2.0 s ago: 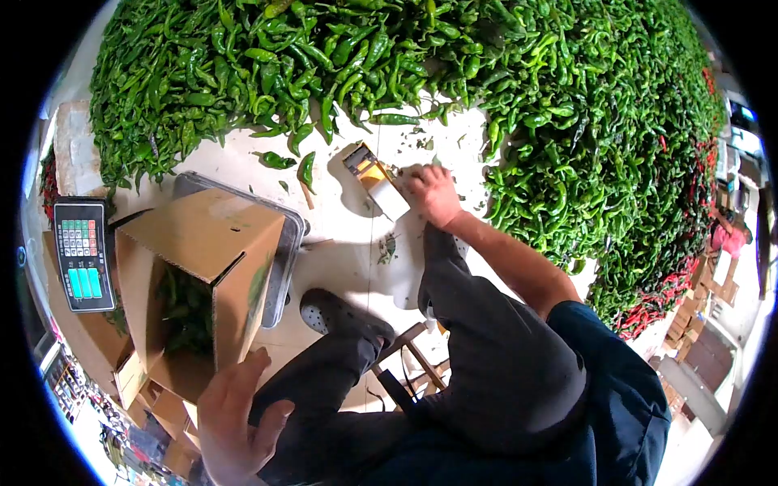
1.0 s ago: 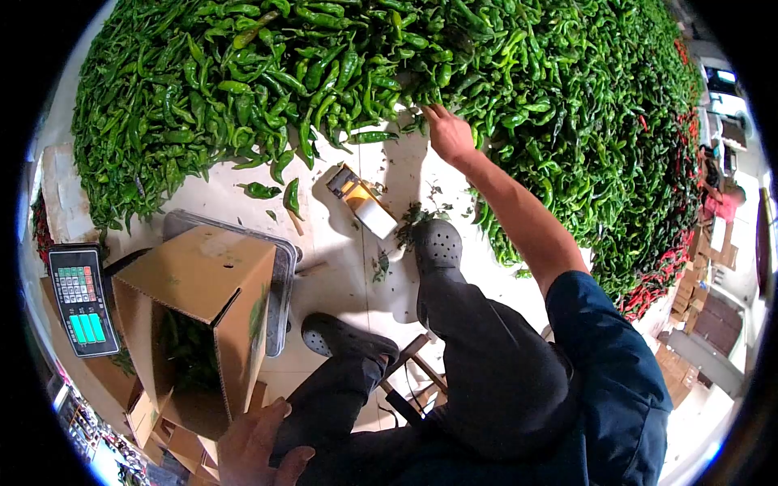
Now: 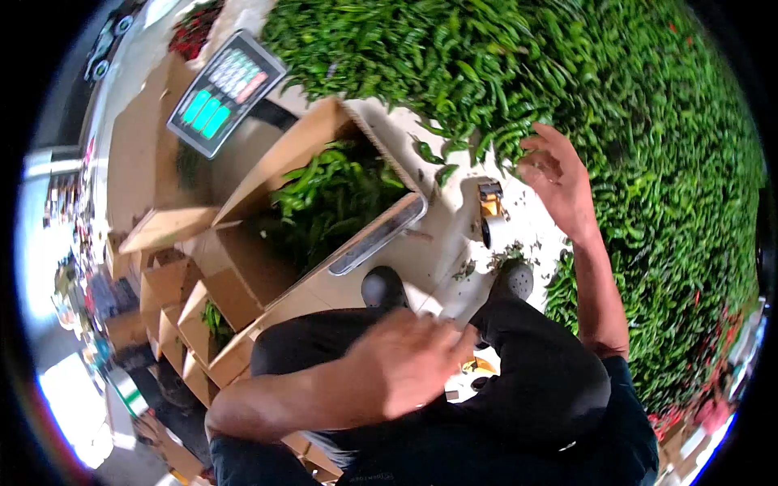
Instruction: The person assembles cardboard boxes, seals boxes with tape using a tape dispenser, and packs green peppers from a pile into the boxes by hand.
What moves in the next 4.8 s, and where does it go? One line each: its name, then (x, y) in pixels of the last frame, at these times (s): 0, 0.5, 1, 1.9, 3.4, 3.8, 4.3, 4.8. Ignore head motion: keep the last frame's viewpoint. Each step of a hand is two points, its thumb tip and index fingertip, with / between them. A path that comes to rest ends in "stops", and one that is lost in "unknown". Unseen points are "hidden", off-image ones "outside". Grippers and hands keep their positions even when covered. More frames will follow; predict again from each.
cardboard box filled with green peppers: (319, 207) (319, 207) (319, 207) (319, 207) (280, 317) (248, 374) (236, 368) (236, 368)
left hand: (439, 370)/(457, 334) (442, 367)/(454, 350) (406, 388)/(442, 365) (436, 380)/(442, 368) (272, 396)/(272, 395) (264, 424)/(255, 417) (194, 342)/(181, 328) (155, 234)/(150, 228)
right hand: (522, 168)/(533, 129) (384, 206)/(349, 172) (361, 189)/(346, 187) (313, 171)/(311, 150) (327, 335)/(331, 310) (285, 410)/(281, 394) (308, 331)/(297, 295) (440, 316)/(449, 280)

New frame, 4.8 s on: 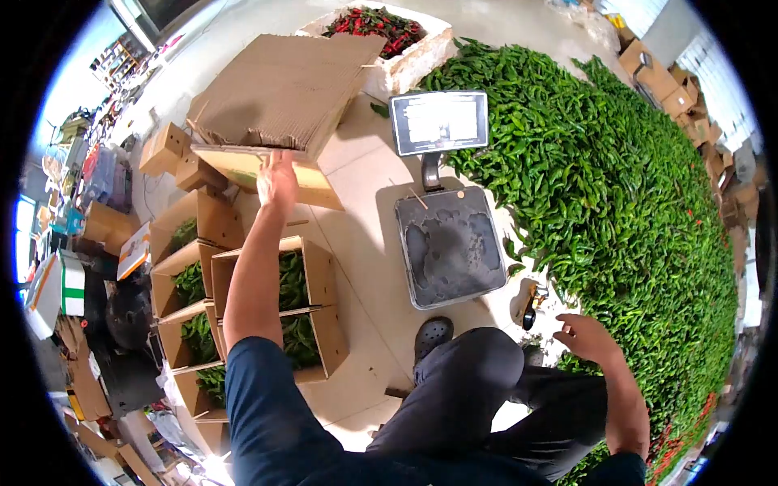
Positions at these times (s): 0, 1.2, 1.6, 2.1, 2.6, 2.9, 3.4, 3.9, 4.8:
empty folding cardboard box: (267, 174) (462, 253) (463, 253) (464, 247) (471, 251) (488, 246) (484, 248) (490, 266) (468, 249)
left hand: (289, 167)/(287, 157) (556, 294)/(567, 279) (392, 209)/(361, 199) (400, 239)/(378, 223) (406, 259)/(376, 237) (424, 278)/(395, 254) (435, 245)/(423, 221) (458, 247)/(479, 215) (378, 403)/(377, 390)
right hand: (556, 336)/(559, 320) (590, 281)/(579, 272) (574, 280)/(563, 281) (580, 262)/(572, 261) (578, 260)/(571, 265) (578, 231)/(583, 223) (557, 201)/(546, 190) (525, 245)/(546, 204) (502, 232)/(518, 205)

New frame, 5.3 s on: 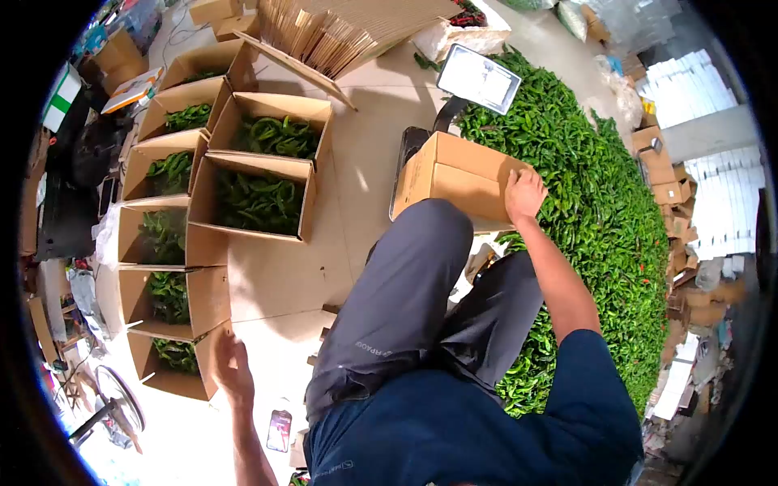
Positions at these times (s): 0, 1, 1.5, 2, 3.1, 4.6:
left hand: (237, 348)/(225, 334) (82, 258)/(82, 235) (272, 377)/(261, 378) (311, 349)/(303, 350) (304, 373)/(300, 373) (468, 160)/(450, 140)
right hand: (513, 173)/(523, 173) (507, 193)/(513, 193) (506, 196)/(512, 193) (504, 202)/(512, 189) (502, 201)/(510, 191) (529, 194)/(530, 195)

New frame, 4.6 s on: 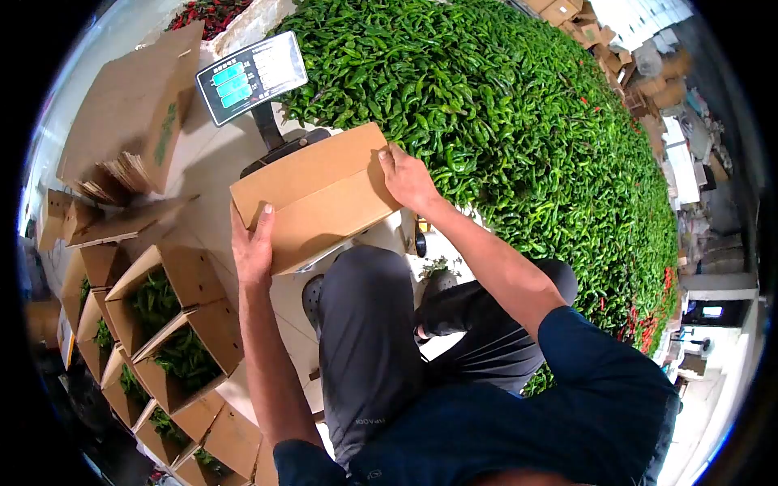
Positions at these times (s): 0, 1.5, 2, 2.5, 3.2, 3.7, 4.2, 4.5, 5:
yellow tape dispenser: (421, 236) (412, 238) (442, 142) (348, 169) (342, 172) (321, 188) (310, 193) stops
left hand: (269, 205)/(246, 191) (267, 210)/(239, 207) (273, 208)/(252, 196) (258, 212)/(228, 199) (290, 184)/(302, 182) (200, 262)/(210, 266) (203, 264)/(215, 269) (202, 266)/(215, 266) (198, 269)/(209, 269)
right hand: (381, 154)/(388, 150) (407, 256)/(411, 251) (447, 162)/(449, 150) (373, 177)/(369, 144) (373, 179)/(360, 135) (359, 187)/(351, 149) (348, 185)/(344, 148) (349, 187)/(344, 150) (352, 181)/(345, 147)

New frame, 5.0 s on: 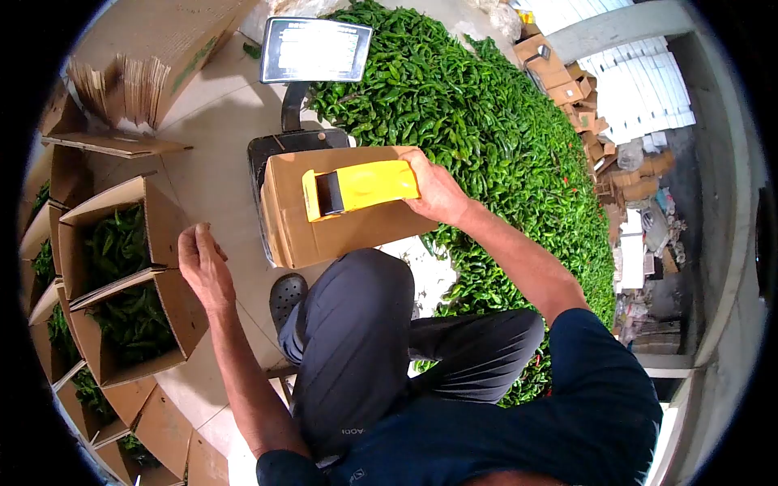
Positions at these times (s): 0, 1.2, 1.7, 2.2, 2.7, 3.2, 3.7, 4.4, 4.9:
empty folding cardboard box: (346, 208) (346, 208) (347, 210) (360, 203) (367, 203) (374, 200) (371, 200) (361, 196) (332, 186)
yellow tape dispenser: (360, 188) (364, 191) (365, 195) (362, 195) (368, 197) (465, 182) (451, 191) (408, 196) (385, 191)
left hand: (201, 224)/(211, 229) (270, 235)/(247, 224) (264, 207)/(268, 199) (325, 232)/(289, 154) (325, 235)/(307, 161) (332, 226)/(314, 163) (333, 225)/(314, 163) (429, 208)/(430, 158) (406, 206)/(416, 150)
right hand: (395, 192)/(402, 159) (393, 184)/(402, 163) (388, 192)/(403, 165) (389, 192)/(406, 164) (394, 197)/(412, 159) (487, 187)/(489, 159) (471, 200)/(475, 175) (408, 211)/(417, 191) (393, 211)/(399, 184)

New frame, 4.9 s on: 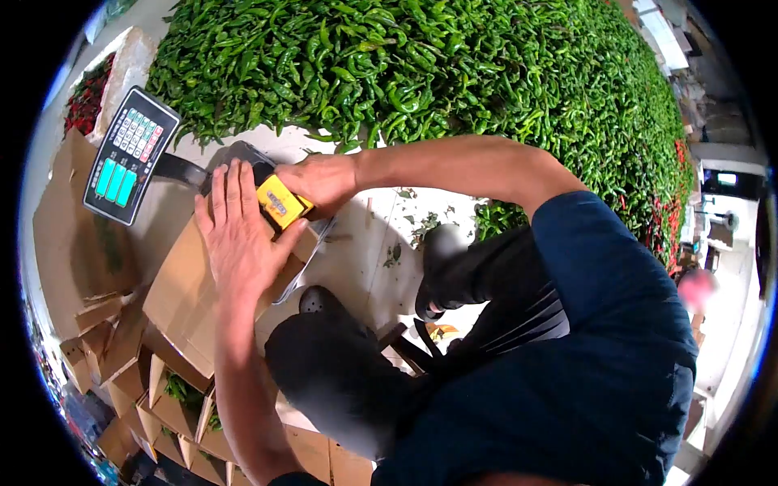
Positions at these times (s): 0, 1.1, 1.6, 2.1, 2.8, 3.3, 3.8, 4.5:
empty folding cardboard box: (219, 279) (234, 271) (234, 271) (226, 270) (239, 247) (227, 245) stops
yellow tape dispenser: (282, 202) (327, 218) (368, 272) stops
left hand: (296, 222)/(243, 163) (248, 153)/(232, 148) (130, 314)/(132, 293) (178, 304)/(179, 290) (228, 337)/(229, 324) (213, 392)/(137, 343) (360, 104)/(329, 108) (353, 94)/(326, 109)
right hand: (305, 217)/(283, 188) (354, 224)/(343, 220) (351, 235)/(360, 233) (281, 189)/(267, 199) (294, 180)/(301, 198) (428, 176)/(428, 159) (408, 115)/(433, 106) (389, 109)/(417, 99)

